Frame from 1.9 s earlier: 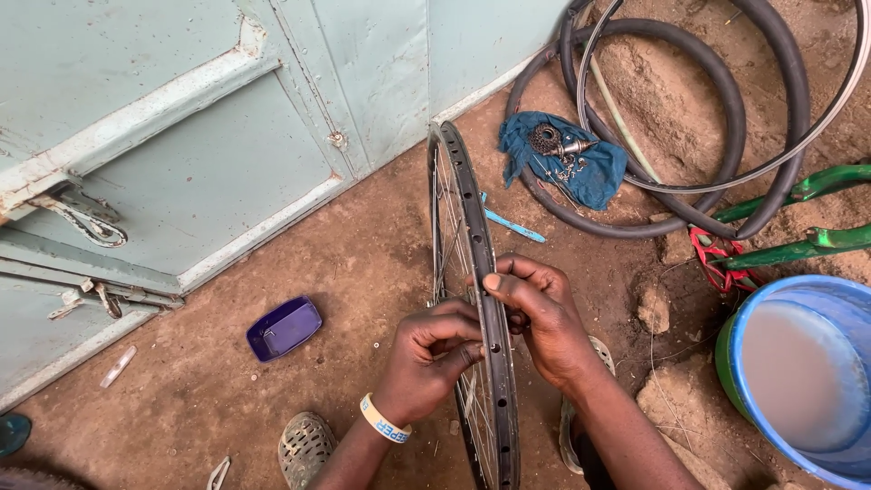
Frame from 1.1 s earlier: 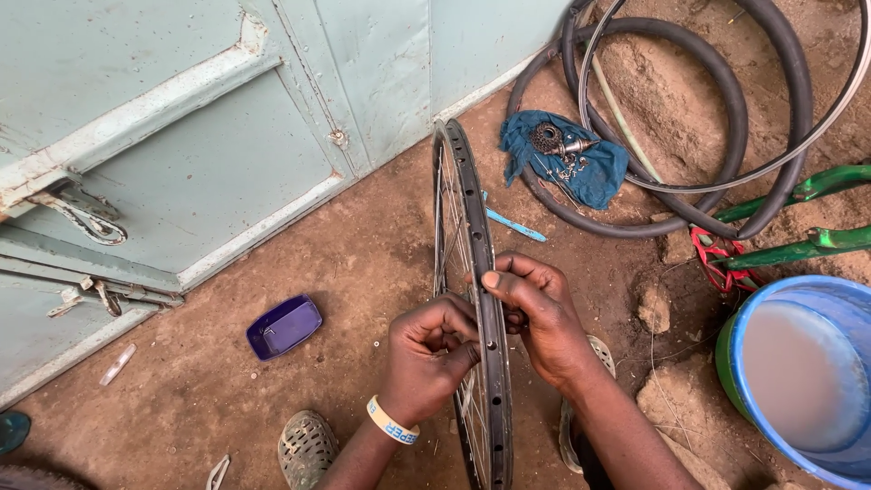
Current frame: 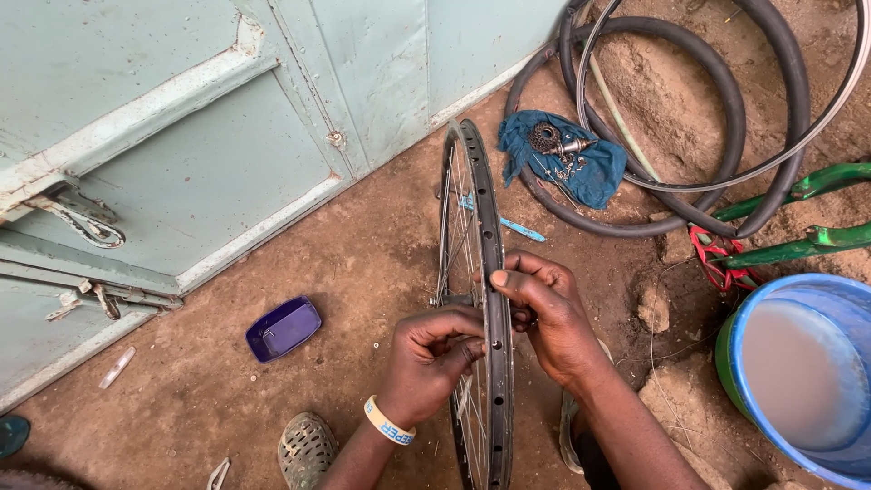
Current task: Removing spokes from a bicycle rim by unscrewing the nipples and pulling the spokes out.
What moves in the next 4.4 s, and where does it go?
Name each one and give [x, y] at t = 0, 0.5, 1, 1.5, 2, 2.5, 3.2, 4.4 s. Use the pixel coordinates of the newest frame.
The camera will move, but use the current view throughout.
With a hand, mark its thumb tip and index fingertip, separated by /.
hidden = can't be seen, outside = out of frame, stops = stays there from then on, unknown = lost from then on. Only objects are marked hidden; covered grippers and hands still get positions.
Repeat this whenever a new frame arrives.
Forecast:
spoked bicycle wheel with black rim: [475, 302] [471, 301] [472, 306] [473, 306] [477, 306] [472, 306] [468, 306] [486, 323]
left hand: [485, 349]/[493, 342] [479, 350]/[481, 346] [484, 366]/[482, 360] [491, 360]/[494, 353] [484, 357]/[482, 347] [478, 360]/[476, 358] [464, 345]/[476, 327] [502, 340]/[505, 337]
right hand: [499, 279]/[483, 281] [491, 282]/[485, 284] [496, 289]/[496, 301] [497, 286]/[492, 299] [502, 283]/[501, 294] [497, 286]/[496, 296] [490, 301]/[472, 301] [504, 273]/[478, 279]

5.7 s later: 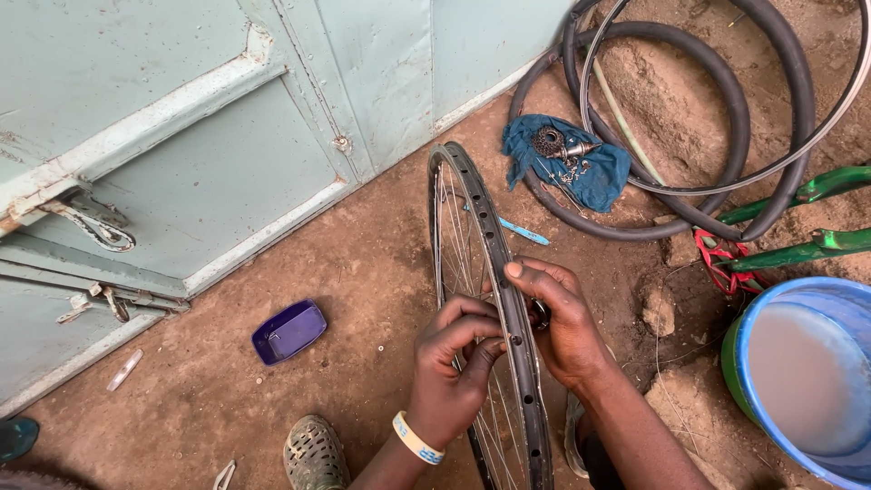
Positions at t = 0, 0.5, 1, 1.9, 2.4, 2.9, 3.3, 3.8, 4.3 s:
spoked bicycle wheel with black rim: [490, 318] [492, 320] [493, 319] [441, 312] [429, 311] [430, 311] [424, 311] [439, 310] [440, 311]
silver ring-shaped spoke wrench: hidden hidden hidden [507, 307] [495, 289] [491, 288] [496, 280] [518, 282] [526, 288]
left hand: [507, 344]/[511, 336] [502, 351]/[506, 348] [505, 346]/[503, 350] [450, 313]/[449, 280] [423, 299]/[430, 273] [423, 285]/[433, 263] [422, 284]/[426, 259] [451, 295]/[447, 261] [452, 296]/[449, 258]
right hand: [514, 273]/[494, 292] [519, 267]/[495, 289] [521, 263]/[493, 285] [506, 275]/[503, 275] [492, 279]/[487, 268] [507, 278]/[484, 258] [516, 273]/[495, 256] [516, 283]/[502, 248] [524, 286]/[509, 249]

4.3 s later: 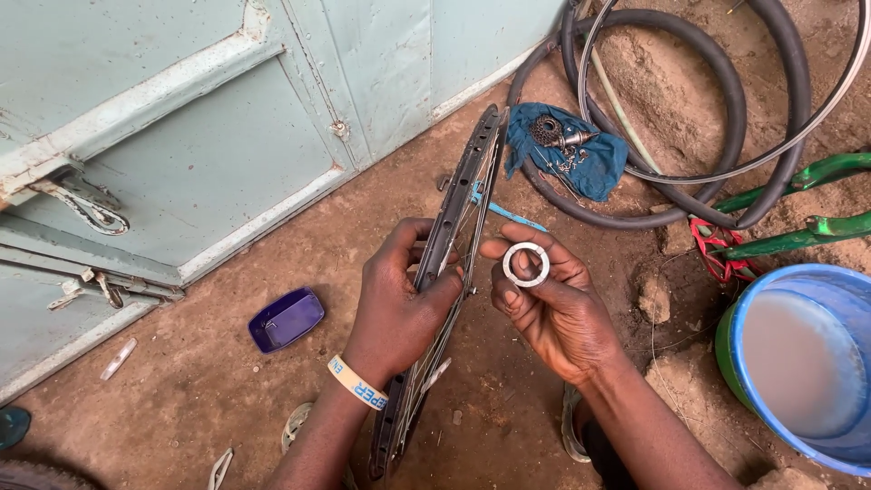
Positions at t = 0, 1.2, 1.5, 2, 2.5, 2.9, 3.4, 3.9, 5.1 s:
spoked bicycle wheel with black rim: [441, 286] [441, 286] [443, 287] [449, 284] [455, 286] [454, 285] [458, 287] [455, 288] [494, 287]
silver ring-shaped spoke wrench: [525, 264] [556, 263] [532, 262] [495, 247] [468, 247] [463, 244] [460, 255] [466, 252] hidden
left hand: [453, 271]/[450, 234] [454, 270]/[442, 235] [456, 262]/[445, 232] [431, 238]/[450, 234] [436, 243]/[452, 247] [433, 242]/[446, 244] [435, 249]/[448, 251] [437, 253]/[455, 252] [501, 289]/[496, 264]
right hand: [524, 262]/[509, 226] [548, 257]/[540, 227] [530, 256]/[519, 234] [504, 248]/[506, 219] [460, 257]/[473, 232] [462, 256]/[479, 232] [466, 269]/[468, 243] [469, 269]/[488, 234] [519, 273]/[520, 248]

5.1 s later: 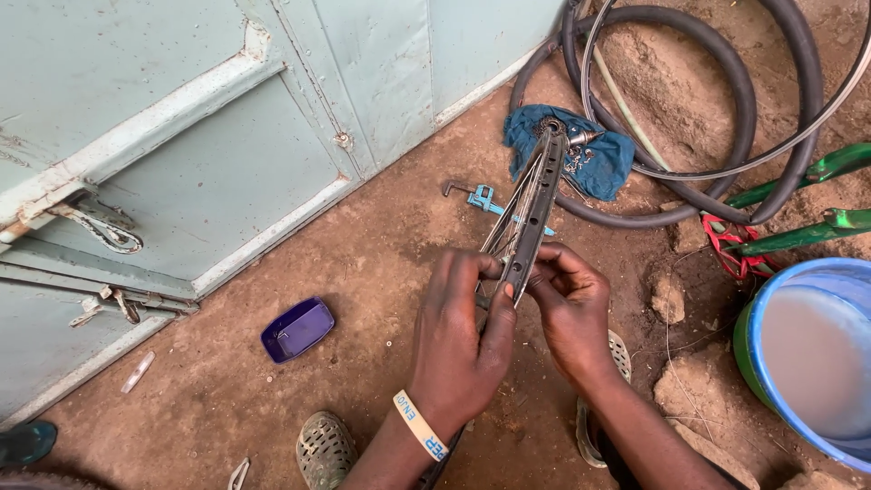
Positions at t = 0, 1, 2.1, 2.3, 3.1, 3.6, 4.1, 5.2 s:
spoked bicycle wheel with black rim: [495, 297] [468, 295] [488, 296] [486, 297] [484, 302] [483, 303] [464, 312] [456, 306]
left hand: [503, 299]/[496, 274] [464, 261]/[472, 261] [493, 279]/[486, 264] [491, 292]/[480, 273] [490, 315]/[488, 266] [490, 310]/[477, 284] [473, 344]/[464, 299] [443, 304]/[454, 280]
right hand: [522, 280]/[522, 255] [481, 278]/[482, 239] [487, 285]/[505, 247] [496, 298]/[500, 254] [506, 307]/[503, 264] [495, 317]/[487, 274] [488, 311]/[494, 285] [476, 281]/[489, 266]

